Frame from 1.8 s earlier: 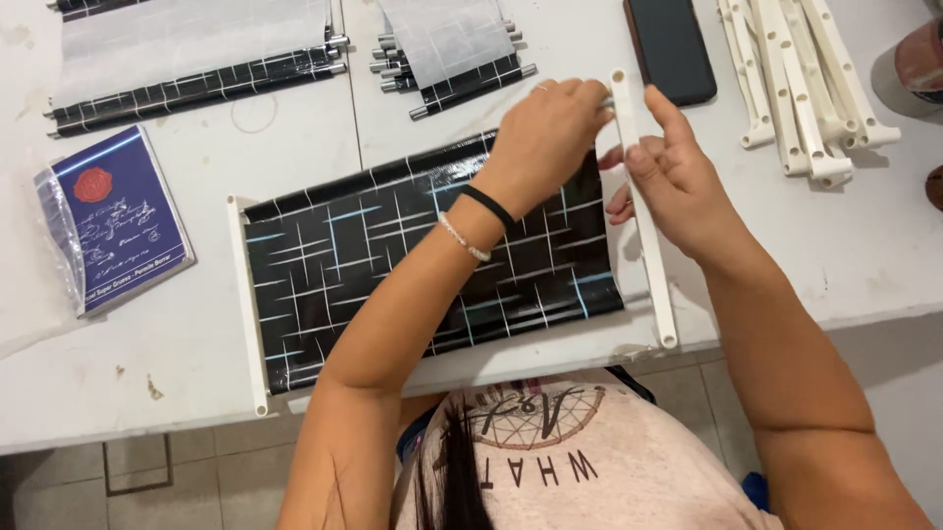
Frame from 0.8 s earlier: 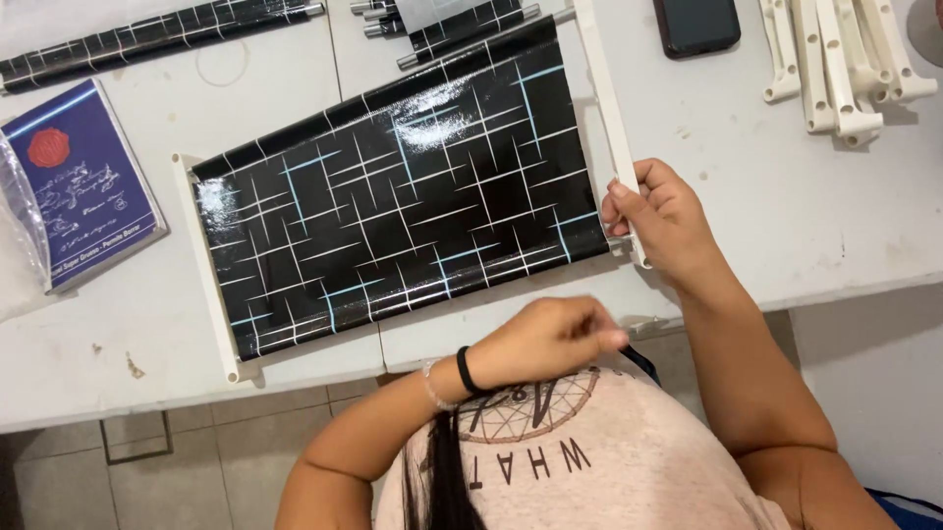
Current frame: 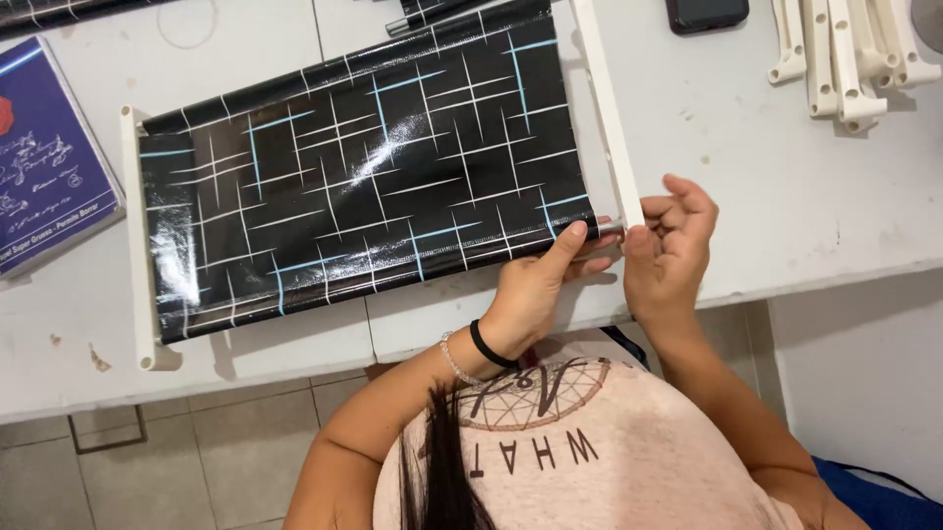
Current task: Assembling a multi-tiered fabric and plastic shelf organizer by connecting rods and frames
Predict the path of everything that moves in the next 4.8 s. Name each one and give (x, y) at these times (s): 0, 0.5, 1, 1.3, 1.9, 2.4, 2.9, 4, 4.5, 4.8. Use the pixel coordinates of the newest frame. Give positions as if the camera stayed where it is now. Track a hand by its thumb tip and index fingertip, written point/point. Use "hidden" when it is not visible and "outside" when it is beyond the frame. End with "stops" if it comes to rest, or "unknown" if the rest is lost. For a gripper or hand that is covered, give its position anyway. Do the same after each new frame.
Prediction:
large black patterned fabric shelf: (368, 174) (365, 190) (364, 213) (362, 216) (345, 188) (406, 97) (424, 142) (405, 123) (427, 112) (428, 114)
white plastic side bracket: (610, 115) (612, 116) (593, 118) (589, 117) (593, 121) (738, 40) (696, 82) (682, 57) (718, 43) (710, 58)
left hand: (588, 233)/(598, 234) (588, 239)/(603, 243) (587, 250)/(595, 275) (596, 237)/(601, 265) (593, 232)/(596, 261) (141, 375)/(257, 316) (145, 282)/(167, 261) (149, 254)/(206, 266) (182, 229)/(182, 213) (204, 231)/(200, 202)
right hand: (637, 229)/(671, 182) (688, 225)/(662, 191) (691, 209)/(642, 178) (687, 207)/(629, 178) (623, 212)/(617, 169) (733, 170)/(753, 101) (702, 123)/(692, 121) (685, 109)/(650, 117) (669, 120)/(683, 101) (660, 113)/(668, 86)

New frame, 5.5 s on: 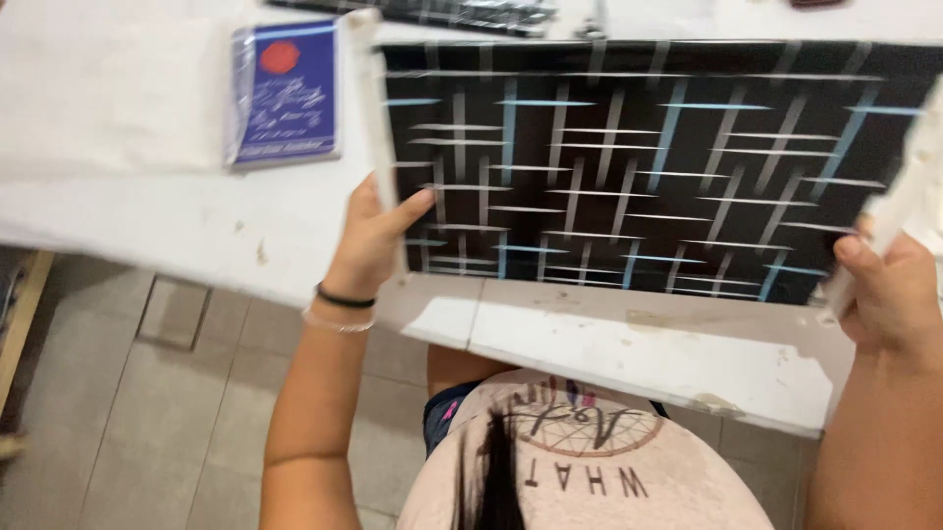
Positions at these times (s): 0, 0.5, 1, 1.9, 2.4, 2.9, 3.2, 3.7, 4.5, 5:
large black patterned fabric shelf: (634, 169) (663, 261) (620, 293) (592, 274) (623, 204) (622, 233) (626, 249) (635, 259) (622, 242) (622, 242)
white plastic side bracket: (902, 199) outside (934, 346) (866, 311) (836, 281) (862, 312) (854, 353) (842, 379) (792, 251) (792, 251)
small fabric side panel with two rods: (684, 32) (684, 32) (684, 32) (684, 32) (684, 32) (684, 32) (673, 36) (668, 27) (556, 154) (534, 161)
left hand: (432, 194)/(426, 162) (308, 108)/(390, 84) (383, 88)/(383, 137) (363, 60)/(418, 92) (404, 184)/(438, 209) (422, 214)/(416, 248) (431, 224)/(426, 259) (452, 246)/(442, 238) (527, 208)/(519, 195) (496, 211)/(470, 211)
right hand: (840, 246)/(843, 222) outside outside/(936, 216) (861, 165)/(855, 184) (883, 135)/(868, 159) (813, 117)/(819, 122) (677, 115)/(679, 88) (684, 79)/(689, 66) (554, 226)/(546, 214) (600, 110)/(613, 103)

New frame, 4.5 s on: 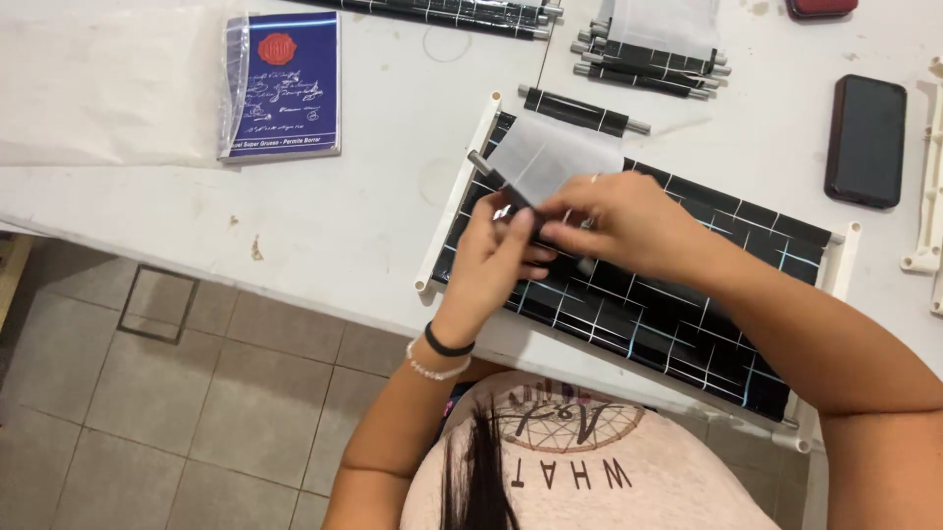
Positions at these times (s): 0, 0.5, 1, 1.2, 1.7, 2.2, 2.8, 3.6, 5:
small fabric side panel with two rods: (553, 159) (530, 164) (447, 156) (436, 149) (434, 149) (433, 159) (434, 156) (433, 164) (420, 142)
left hand: (522, 212)/(514, 198) (490, 214)/(464, 213) (398, 232)/(372, 212) (393, 255)/(369, 244) (393, 257)/(370, 253) (393, 259)/(368, 249) (395, 258)/(370, 250) (397, 247)/(325, 223) (391, 229)/(347, 195)
right hand: (549, 231)/(540, 218) (598, 114)/(611, 107) (531, 68)/(529, 40) (518, 73)/(510, 48) (503, 64)/(497, 41) (511, 73)/(519, 51) (510, 71)/(517, 51) (483, 70)/(509, 15) (524, 28)/(519, 48)

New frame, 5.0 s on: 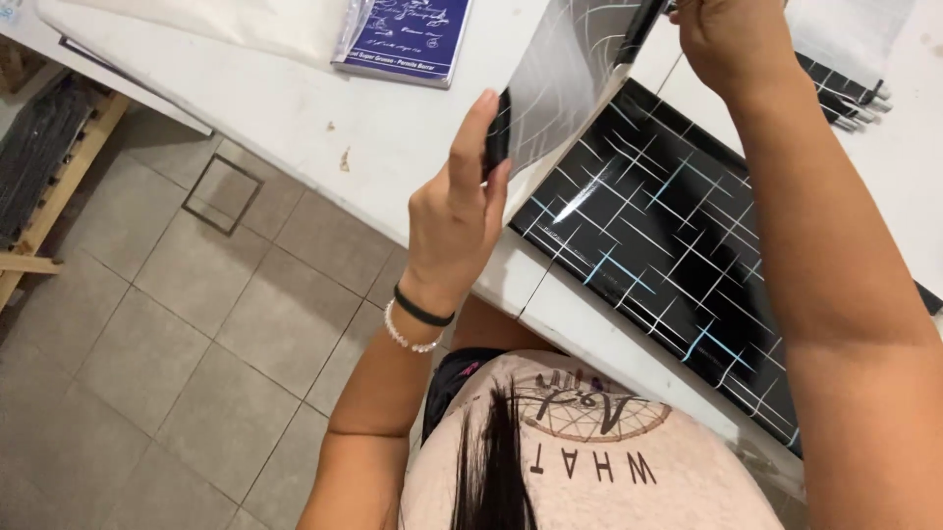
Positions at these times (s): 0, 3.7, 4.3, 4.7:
small fabric side panel with two rods: (563, 81) (586, 92) (575, 70) (591, 70)
left hand: (502, 165)/(485, 110) (517, 150)/(528, 111) (526, 155)/(521, 94) (536, 183)/(492, 109)

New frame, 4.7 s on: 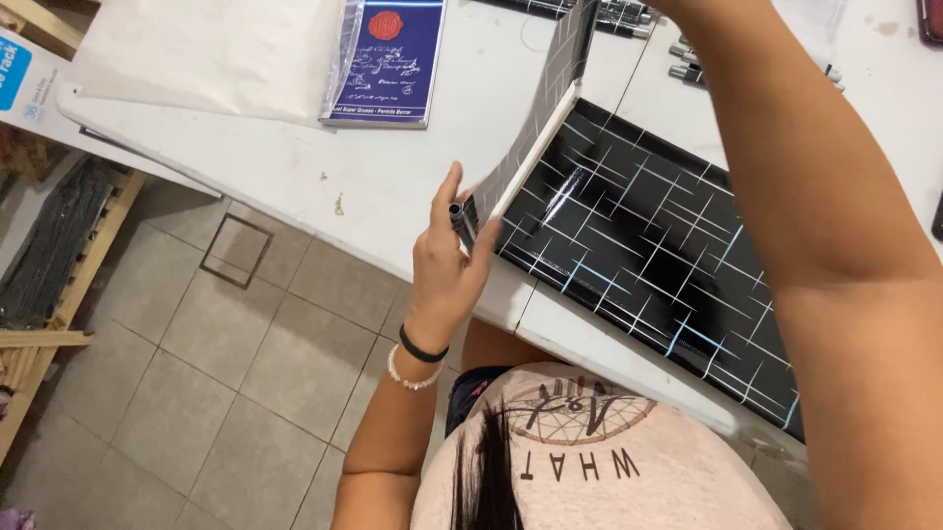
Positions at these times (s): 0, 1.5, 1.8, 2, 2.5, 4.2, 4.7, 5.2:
large black patterned fabric shelf: (685, 262) (685, 262) (685, 262) (685, 262) (685, 262) (614, 215) (585, 199) (626, 198)
white plastic side bracket: hidden hidden hidden hidden (909, 416) (729, 393) (679, 369) (697, 375)
small fabric side panel with two rods: (533, 118) (542, 106) (542, 111) (543, 120) (547, 137) (504, 44) (480, 27) (481, 38)
left hand: (499, 223)/(451, 163) (559, 189)/(481, 92) (558, 182)/(480, 92) (543, 165)/(496, 97) (497, 256)/(449, 213) (457, 121)/(448, 122) (433, 90)/(428, 93) (496, 189)/(473, 156)

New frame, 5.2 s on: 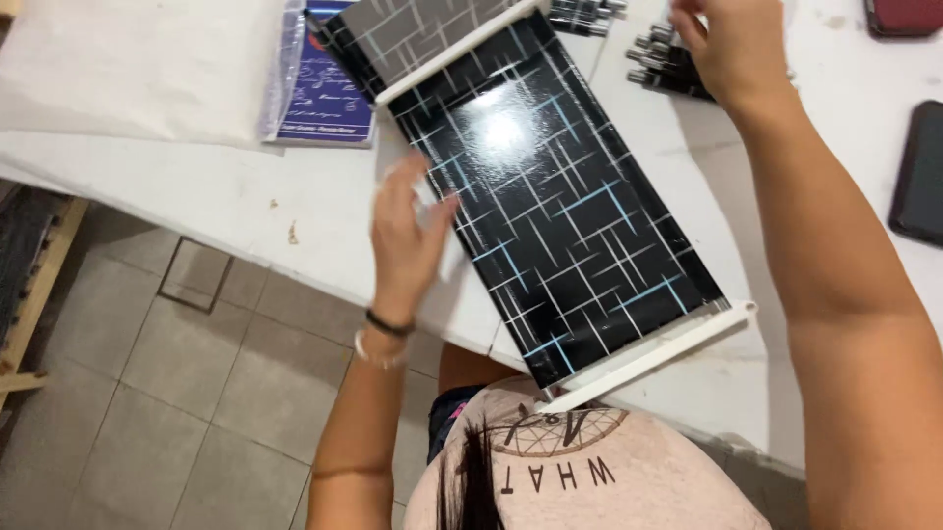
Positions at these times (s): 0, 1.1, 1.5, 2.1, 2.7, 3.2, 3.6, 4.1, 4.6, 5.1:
small fabric side panel with two rods: (685, 37) (942, 210) hidden (849, 370) (881, 407) (911, 457) (890, 433) (895, 380) (930, 385) (705, 289)
left hand: (454, 194)/(429, 160) (621, 296)/(610, 251) (632, 228)/(544, 148) (566, 350)/(510, 270) (585, 347)/(520, 266) (580, 300)/(527, 228) (552, 223)/(510, 163) (558, 242)/(509, 190) (571, 279)/(557, 237) (569, 277)/(568, 240)

